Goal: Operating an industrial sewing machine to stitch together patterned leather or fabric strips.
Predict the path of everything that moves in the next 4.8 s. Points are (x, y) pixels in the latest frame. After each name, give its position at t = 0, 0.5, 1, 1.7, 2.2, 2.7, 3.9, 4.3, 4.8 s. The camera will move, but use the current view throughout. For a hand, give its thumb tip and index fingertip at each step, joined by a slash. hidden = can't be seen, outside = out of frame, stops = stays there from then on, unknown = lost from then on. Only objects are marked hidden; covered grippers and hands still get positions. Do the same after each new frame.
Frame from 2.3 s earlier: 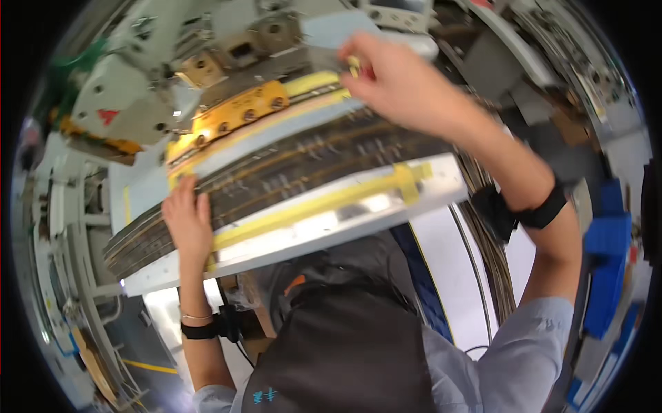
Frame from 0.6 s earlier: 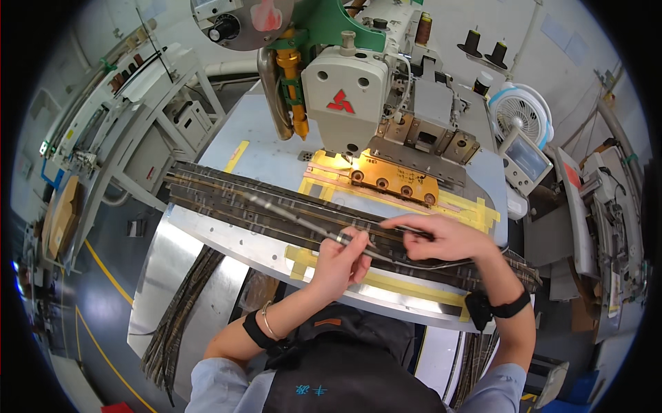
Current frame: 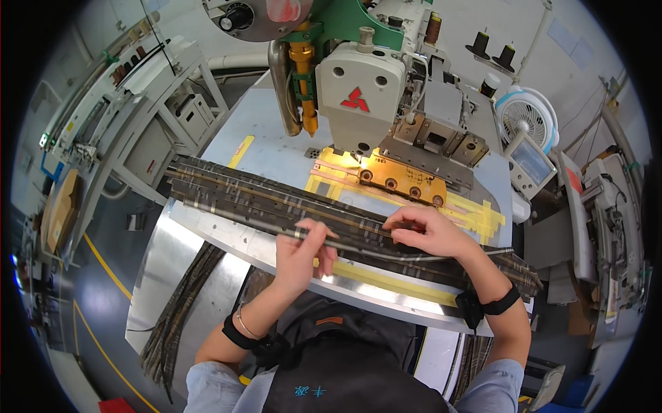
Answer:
dark patterned leather strip: hidden (371, 189) (380, 188) (370, 186) (374, 187) (374, 187) (395, 194) (381, 192) (391, 192)
left hand: (320, 227)/(330, 238) (274, 152)/(280, 164) (285, 175)/(271, 156) (279, 172)/(259, 152) (273, 173)/(255, 152) unknown
right hand: (393, 243)/(388, 231) (462, 230)/(465, 217) (468, 223)/(470, 211) (456, 218)/(458, 206) (450, 218)/(441, 206) (383, 224)/(378, 195) (456, 245)/(459, 220) (462, 247)/(461, 220) (535, 187)/(531, 183)

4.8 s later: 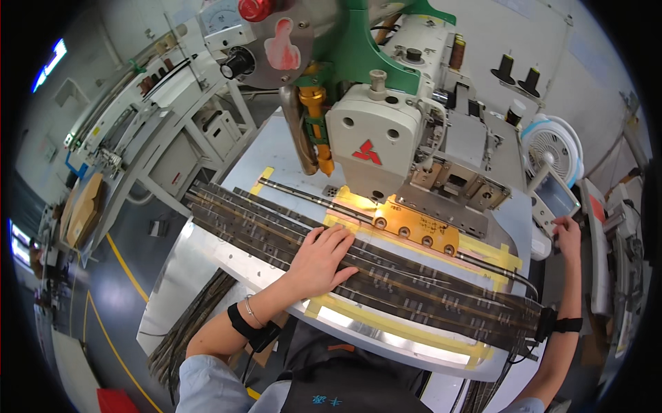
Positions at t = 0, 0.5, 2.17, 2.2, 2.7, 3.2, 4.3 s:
left hand: (355, 270)/(352, 237) (320, 259)/(318, 229) (308, 245)/(313, 225) (308, 245)/(314, 225) (321, 233)/(321, 216) (318, 228)/(316, 211) (319, 226)/(315, 214)
right hand: (560, 228)/(556, 223) (541, 214)/(539, 200) (556, 243)/(556, 237) (562, 247)/(561, 242) (474, 301)/(481, 285) (448, 273)/(457, 265) (435, 264)/(447, 253)

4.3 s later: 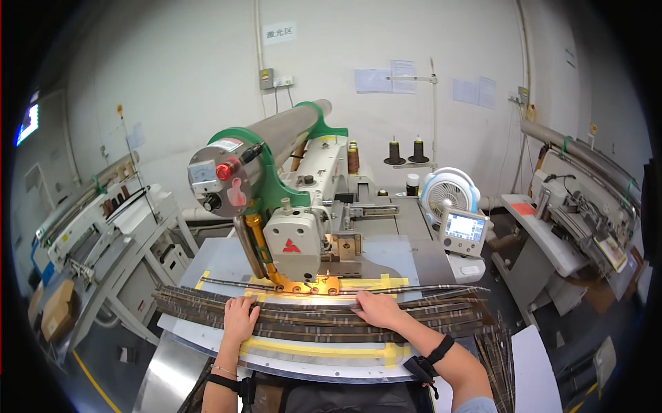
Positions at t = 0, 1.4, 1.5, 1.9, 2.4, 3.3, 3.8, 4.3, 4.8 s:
left hand: (258, 309)/(253, 302) (241, 307)/(237, 299) stops
right hand: (353, 311)/(361, 301) (358, 309)/(356, 304) (359, 309)/(355, 304) (362, 311)/(359, 306) (361, 312)/(359, 306) (361, 314)/(354, 304) (362, 314)/(356, 304) (368, 309)/(359, 304) (352, 307)/(335, 301)

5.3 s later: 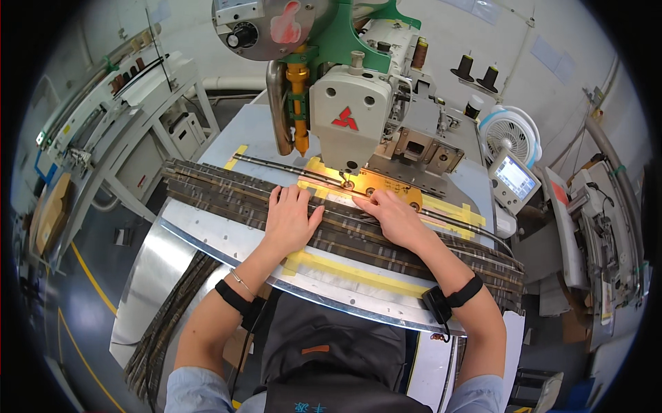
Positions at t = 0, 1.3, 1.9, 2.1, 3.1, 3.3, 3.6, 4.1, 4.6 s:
right hand: (383, 216)/(357, 201) (371, 215)/(353, 205) (375, 213)/(352, 201) (377, 213)/(354, 200) (387, 228)/(381, 218) (387, 228)/(382, 217) (389, 230)/(384, 219) stops

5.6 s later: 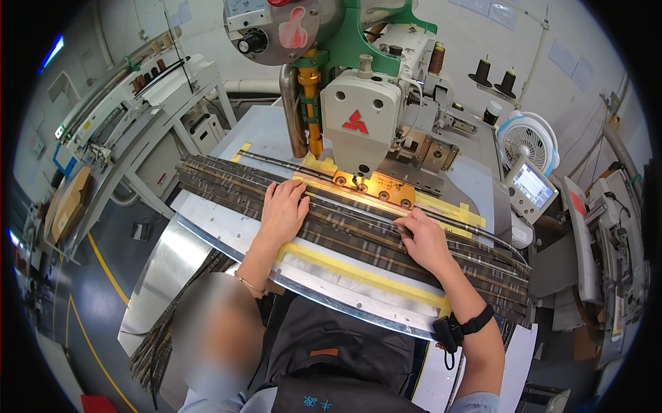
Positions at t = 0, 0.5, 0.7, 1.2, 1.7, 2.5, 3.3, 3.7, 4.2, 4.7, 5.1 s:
small metal thread snips: hidden hidden hidden hidden (352, 187) (360, 206) (382, 223) (381, 219) (384, 210) (382, 191) hidden

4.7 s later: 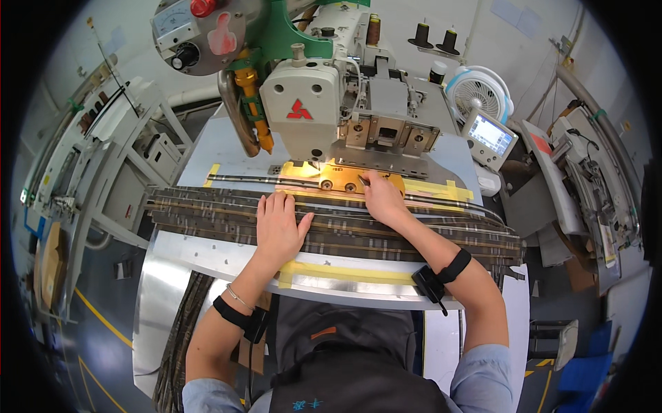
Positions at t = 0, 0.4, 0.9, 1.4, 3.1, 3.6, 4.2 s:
dark patterned leather strip: (354, 194) (354, 194) (354, 213) (325, 261) (332, 263) stops
dark patterned leather strip: hidden hidden hidden hidden (325, 189) (329, 191) (347, 193)
left hand: (306, 215)/(291, 198) (305, 217)/(288, 198) (340, 225)/(345, 228) (309, 249)/(316, 254) (245, 190)/(227, 179) (253, 194)/(236, 181) (248, 197)/(233, 182)
right hand: (366, 189)/(368, 179) (422, 188)/(428, 187) (433, 249)/(433, 237) (350, 252)/(339, 243) (457, 210)/(456, 199) (458, 205)/(452, 195) (368, 226)/(359, 199)

